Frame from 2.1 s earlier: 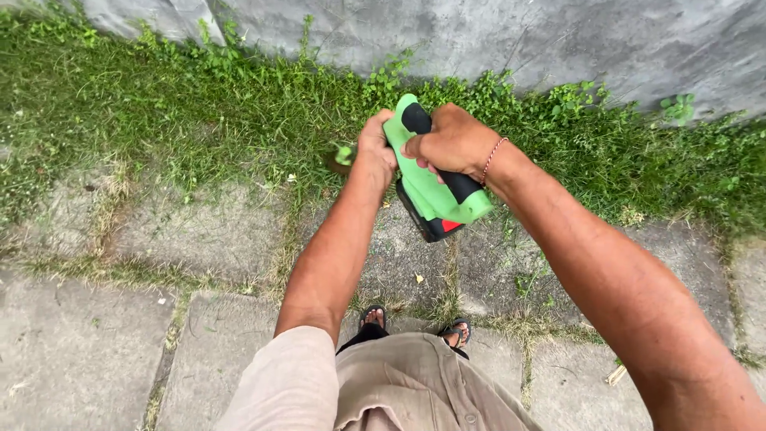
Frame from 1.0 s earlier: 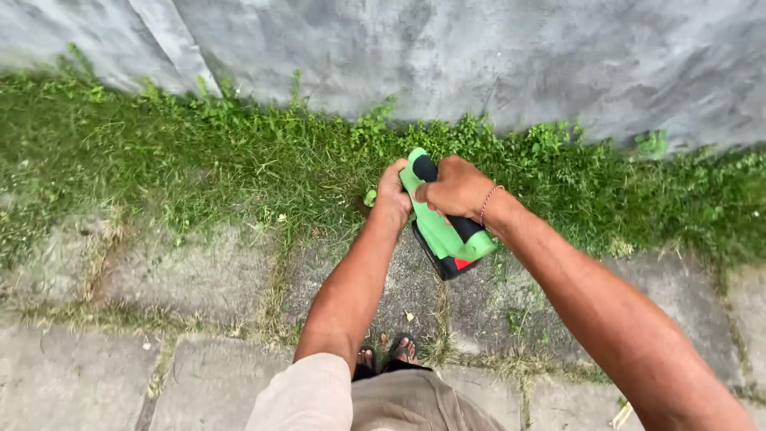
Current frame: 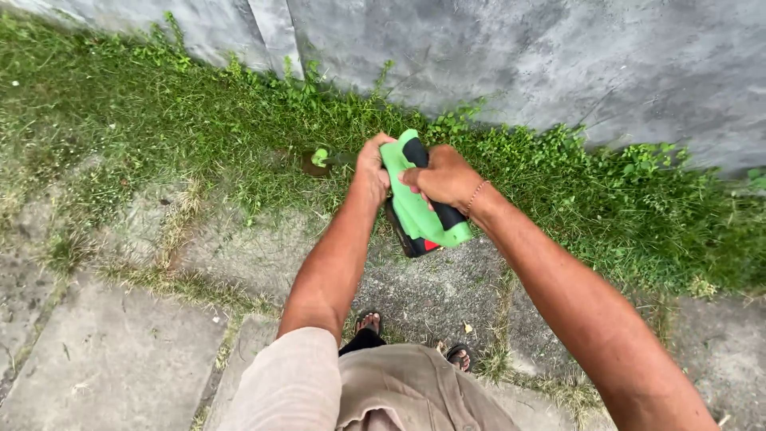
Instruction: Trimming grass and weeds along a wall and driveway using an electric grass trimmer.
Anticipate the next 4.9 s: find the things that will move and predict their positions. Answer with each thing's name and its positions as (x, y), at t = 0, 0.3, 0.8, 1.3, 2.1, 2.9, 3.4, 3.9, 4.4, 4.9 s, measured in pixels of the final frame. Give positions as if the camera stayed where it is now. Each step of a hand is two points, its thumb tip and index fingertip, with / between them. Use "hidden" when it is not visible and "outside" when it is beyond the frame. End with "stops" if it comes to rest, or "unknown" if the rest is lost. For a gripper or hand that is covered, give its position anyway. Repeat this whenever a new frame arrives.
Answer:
green and black cordless grass trimmer: (414, 207) (412, 193) (411, 191) (385, 188) (476, 219) (418, 235) (466, 239) (433, 219) (474, 235) (489, 225)
left hand: (391, 143)/(392, 143) (397, 128)/(404, 132) (400, 131)/(401, 131) (369, 123)/(370, 126) (457, 147)/(457, 148) (406, 170)/(406, 173) (459, 174)/(462, 175) (421, 149)/(421, 151) (461, 168)/(461, 167) (470, 152)/(468, 151)
right hand: (408, 180)/(415, 188) (393, 163)/(410, 168) (379, 150)/(403, 158) (373, 152)/(380, 165) (467, 187)/(482, 199) (412, 207)/(421, 221) (460, 209)/(465, 224) (433, 190)/(440, 196) (468, 200)/(475, 214) (488, 194)/(501, 202)

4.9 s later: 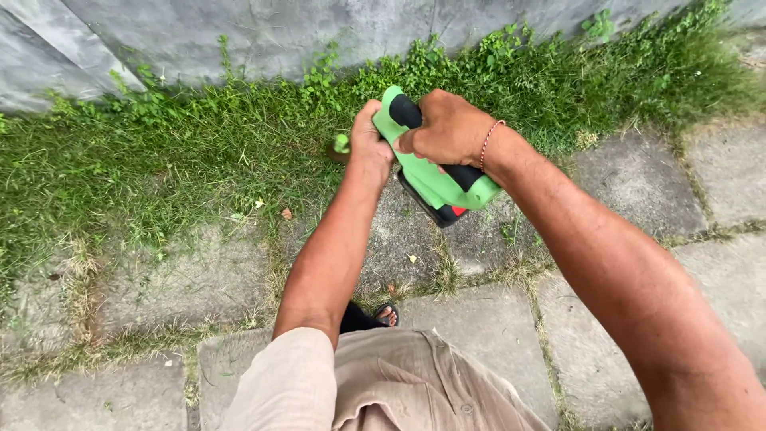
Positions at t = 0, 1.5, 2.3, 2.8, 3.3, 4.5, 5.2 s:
green and black cordless grass trimmer: (426, 172) (469, 152) (485, 163) (516, 123) (507, 134) (531, 131) (588, 132)
left hand: (385, 106)/(384, 106) (441, 88)/(440, 88) (471, 106)/(468, 96) (486, 60)/(484, 60) (472, 74)/(470, 78) (496, 71)/(493, 74) (545, 64)/(544, 64)
right hand: (408, 143)/(424, 147) (469, 113)/(474, 128) (470, 126)/(489, 134) (524, 80)/(526, 85) (522, 89)/(533, 99) (548, 86)/(553, 93) (603, 84)/(614, 95)

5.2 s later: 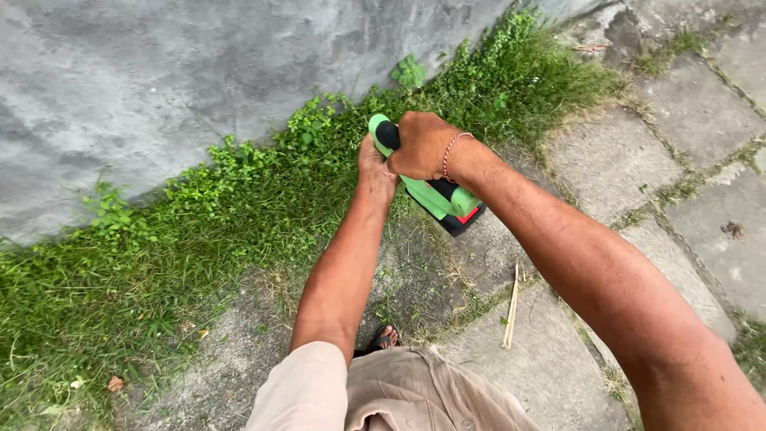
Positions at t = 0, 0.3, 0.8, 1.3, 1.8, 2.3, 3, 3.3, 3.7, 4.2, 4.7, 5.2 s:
green and black cordless grass trimmer: (425, 189) (413, 181) (393, 201) (440, 194) (433, 187) (428, 194) (469, 175) (434, 180) (435, 192) (483, 186) (445, 184) (480, 190)
left hand: (376, 126)/(377, 126) (368, 121)/(370, 119) (350, 142)/(350, 144) (407, 127)/(409, 130) (389, 128)/(387, 128) (387, 138)/(386, 140) (424, 111)/(423, 111) (386, 125)/(388, 127) (394, 138)/(393, 138) (442, 117)/(443, 118) (397, 130)/(395, 132) (439, 135)/(437, 134)
right hand: (396, 166)/(417, 167) (392, 153)/(406, 163) (375, 175)/(386, 174) (422, 161)/(435, 169) (421, 154)/(427, 153) (413, 166)/(427, 177) (456, 150)/(469, 161) (425, 151)/(433, 154) (423, 164)/(437, 172) (468, 155)/(486, 164) (440, 153)/(449, 157) (472, 159)/(487, 166)

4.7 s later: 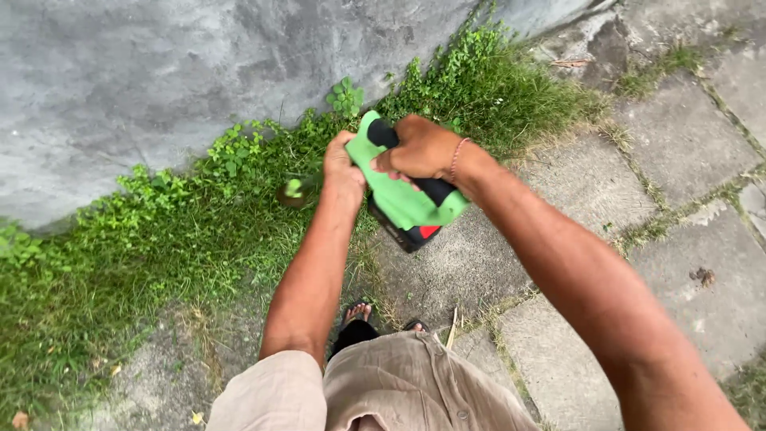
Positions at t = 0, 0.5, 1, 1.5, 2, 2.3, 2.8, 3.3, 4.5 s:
green and black cordless grass trimmer: (397, 195) (434, 202) (469, 187) (406, 206) (460, 202) (502, 200) (445, 185) (417, 199) (386, 185)
left hand: (354, 135)/(353, 137) (397, 141)/(396, 140) (417, 118)/(421, 115) (358, 142)/(360, 145) (430, 148)/(418, 133) (440, 131)/(447, 127) (391, 128)/(391, 127) (367, 150)/(369, 150) (339, 133)/(337, 136)
right hand: (381, 167)/(392, 170) (419, 173)/(435, 180) (452, 164)/(477, 168) (396, 187)/(406, 186) (440, 176)/(456, 169) (476, 176)/(493, 169) (438, 156)/(446, 157) (403, 176)/(414, 173) (371, 158)/(377, 154)

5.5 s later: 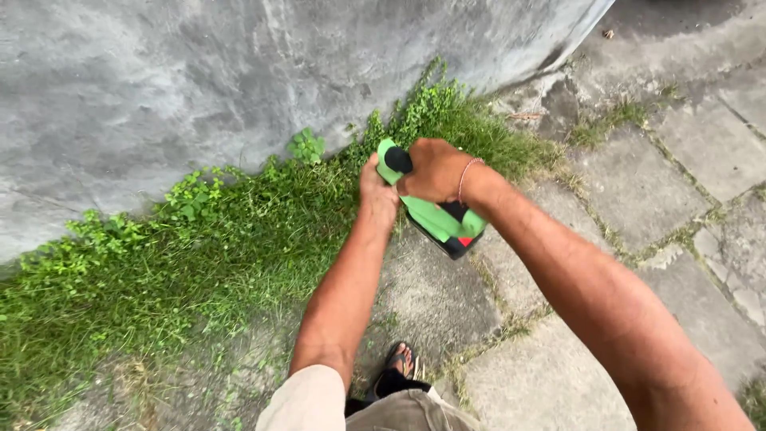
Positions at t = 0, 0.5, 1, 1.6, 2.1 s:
green and black cordless grass trimmer: (430, 214) (374, 227) (456, 208) (463, 200) (391, 248)
left hand: (377, 151)/(387, 153) (336, 175)/(333, 176) (412, 162)/(410, 161) (417, 149)/(417, 149) (346, 197)/(345, 199)
right hand: (402, 192)/(424, 190) (361, 202)/(370, 200) (435, 182)/(456, 180) (454, 171)/(471, 178) (372, 226)/(388, 220)

